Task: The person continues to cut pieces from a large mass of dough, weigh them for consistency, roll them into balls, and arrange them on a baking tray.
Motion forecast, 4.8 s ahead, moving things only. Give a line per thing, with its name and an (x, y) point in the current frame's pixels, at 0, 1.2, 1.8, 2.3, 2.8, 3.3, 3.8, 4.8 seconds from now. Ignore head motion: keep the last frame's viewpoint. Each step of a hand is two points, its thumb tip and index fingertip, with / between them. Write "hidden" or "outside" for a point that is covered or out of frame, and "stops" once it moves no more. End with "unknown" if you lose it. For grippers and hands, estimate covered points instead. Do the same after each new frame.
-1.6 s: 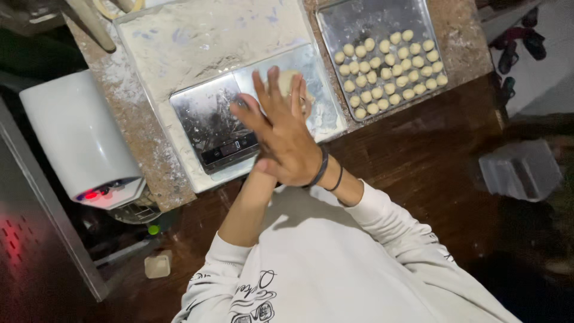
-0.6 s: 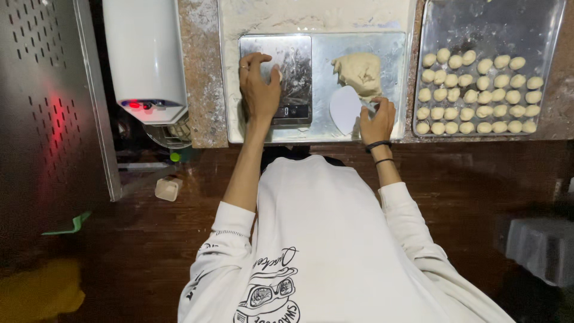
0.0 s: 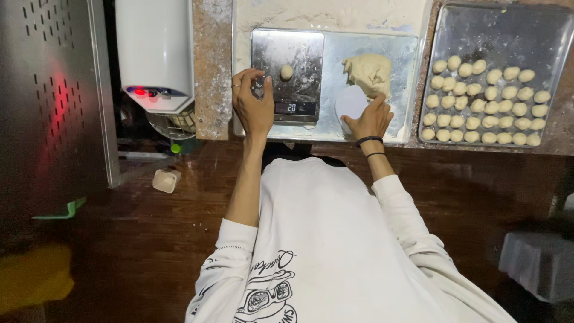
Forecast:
white plastic dough scraper: (351, 105) (353, 111) (353, 111) (353, 111) (350, 109) (362, 93) (381, 87) (365, 91)
small dough ball: (286, 72) (484, 90) (556, 71) (542, 78) stops
left hand: (268, 84)/(263, 80) (384, 109)/(378, 85) (326, 79)/(327, 74) (315, 79)/(317, 74) (322, 105)/(320, 102) (335, 113)/(336, 108) (323, 127)/(325, 124) (361, 118)/(351, 105)
right hand: (345, 123)/(372, 105) (465, 101)/(478, 90) (554, 85)/(552, 75) (433, 98)/(457, 92) (342, 128)/(372, 108) (367, 114)/(375, 100) (395, 98)/(391, 98) (379, 111)/(377, 95)

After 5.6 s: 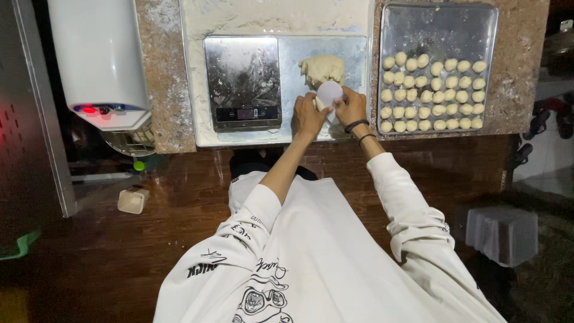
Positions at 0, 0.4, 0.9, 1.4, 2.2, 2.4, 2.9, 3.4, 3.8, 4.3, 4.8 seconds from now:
white plastic dough scraper: (329, 96) (347, 91) (338, 100) (344, 97) (325, 92) (319, 91) (323, 98) (335, 101) (319, 102) (327, 101) (326, 97)
small dough ball: (318, 103) (309, 96) (233, 80) stops
tiny dough scrap: hidden hidden hidden hidden hidden hidden (308, 108) (261, 95) (239, 76) hidden hidden
left hand: (331, 116)/(317, 104) (317, 107)/(312, 100) (245, 93)/(236, 76) (231, 72)/(233, 74) (252, 95)/(253, 95) (286, 114)/(286, 112) (316, 121)/(305, 109) (271, 103)/(263, 95) (246, 86)/(239, 78) (245, 92)/(235, 82) (231, 73)/(222, 72)
right hand: (333, 101)/(340, 103) (351, 97)/(356, 93) (345, 104)/(350, 104) (348, 104)/(355, 106) (337, 110)/(338, 104) (333, 108)/(330, 100) (330, 104)/(333, 100) (341, 106)/(345, 103) (325, 106)/(329, 103) (335, 106)/(338, 105) (333, 102)/(340, 103)

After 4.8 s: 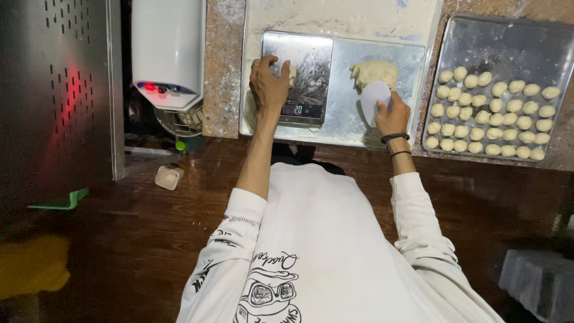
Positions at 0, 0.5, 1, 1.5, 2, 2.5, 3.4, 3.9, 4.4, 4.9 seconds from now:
white plastic dough scraper: (375, 102) (370, 106) (379, 115) stops
small dough ball: (291, 74) (290, 71) (318, 72) (358, 80) hidden hidden hidden hidden hidden (324, 75)
left hand: (287, 67)/(278, 65) (296, 84)/(286, 73) (324, 78)/(313, 66) (338, 83)/(341, 95) (323, 81)/(354, 65) (308, 94)/(353, 79) (270, 101)/(298, 31) (272, 74)/(307, 39) (263, 35)/outside (305, 55)/(327, 57)
right hand: (381, 108)/(389, 110) (376, 111)/(385, 105) (338, 105)/(351, 77) (354, 85)/(351, 70) (319, 133)/(312, 91) (334, 125)/(341, 70) (300, 169)/(295, 95) (294, 140)/(278, 73) (314, 104)/(303, 20) (345, 56)/outside

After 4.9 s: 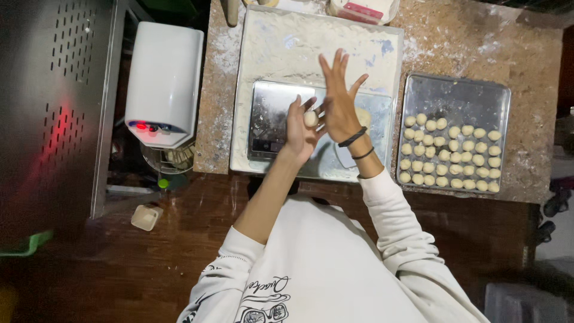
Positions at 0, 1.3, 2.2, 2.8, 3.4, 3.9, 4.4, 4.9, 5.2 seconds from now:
white plastic dough scraper: (343, 156) (347, 148) (355, 147) (355, 147) (346, 143) (360, 128) (362, 135) (352, 139) (354, 137)
small dough ball: (310, 118) (283, 122) (330, 133) (418, 104) (410, 108) stops
left hand: (295, 102)/(312, 104) (266, 128)/(260, 123) (330, 137)/(325, 132) (287, 140)/(294, 143) (285, 137)/(288, 134) (303, 145)/(306, 141) (316, 149)/(319, 145) (343, 165)/(345, 160) (345, 164)/(345, 161)
right hand: (331, 104)/(323, 61) (343, 161)/(368, 149) (350, 155)/(360, 136) (416, 107)/(420, 103) (343, 154)/(370, 143) (367, 146)/(370, 135) (372, 139)/(371, 141) (366, 144)/(362, 142) (367, 148)/(364, 139)

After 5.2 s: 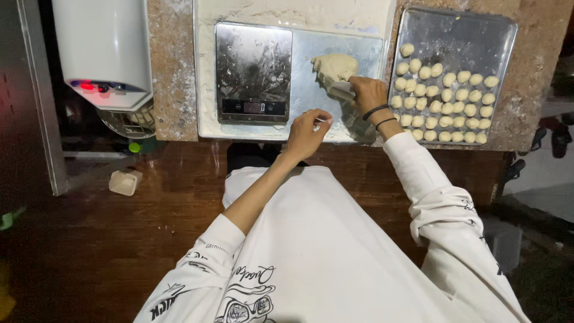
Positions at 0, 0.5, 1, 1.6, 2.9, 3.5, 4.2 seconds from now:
white plastic dough scraper: (341, 91) (342, 97) (354, 96) (336, 99) (342, 101) (326, 91) (346, 106)
strip of dough: hidden (331, 102) (331, 103) (322, 105) (258, 79) stops
left hand: (331, 128)/(331, 124) (338, 123)/(326, 113) (333, 122)/(323, 108) (322, 120)/(320, 111) (239, 83)/(241, 84) (296, 107)/(296, 106) (319, 114)/(318, 110)
right hand: (356, 103)/(352, 94) (351, 105)/(353, 97) (361, 106)/(366, 106) (342, 104)/(346, 99) (354, 114)/(355, 112) (341, 107)/(338, 96) (351, 111)/(356, 110)

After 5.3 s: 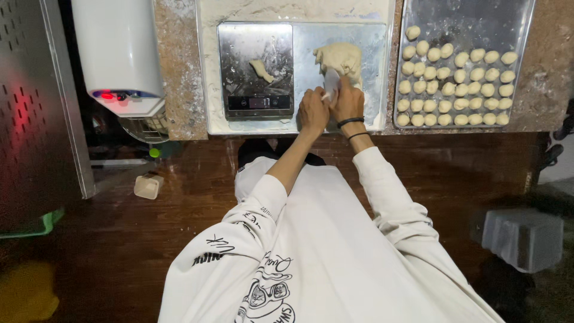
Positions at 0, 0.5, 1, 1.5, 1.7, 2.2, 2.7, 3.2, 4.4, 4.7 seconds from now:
white plastic dough scraper: (331, 85) (337, 86) (345, 90) (349, 87) (351, 86) (345, 87) (335, 82) hidden (331, 109) (331, 109)
strip of dough: (262, 71) (262, 71) (262, 71) (262, 71) (262, 71) (257, 70) (284, 65) (313, 76) hidden hidden
tiny dough scrap: (323, 95) (247, 70) (246, 71) (246, 71) (246, 71) hidden hidden hidden hidden hidden
left hand: (325, 106)/(324, 102) (254, 76)/(252, 72) (245, 74)/(241, 73) (238, 76)/(234, 73) (240, 74)/(237, 71) (270, 80)/(251, 72) (284, 76)/(275, 56) (291, 63)/(298, 61) (279, 106)/(317, 77) (232, 95)/(277, 55)
right hand: (336, 94)/(341, 90) (342, 96)/(349, 91) (350, 98)/(357, 94) (356, 91)/(362, 89) (356, 92)/(363, 90) (352, 93)/(358, 92) (331, 86)/(344, 64) (308, 89)/(313, 56) (290, 130)/(290, 72) (268, 154)/(264, 97)

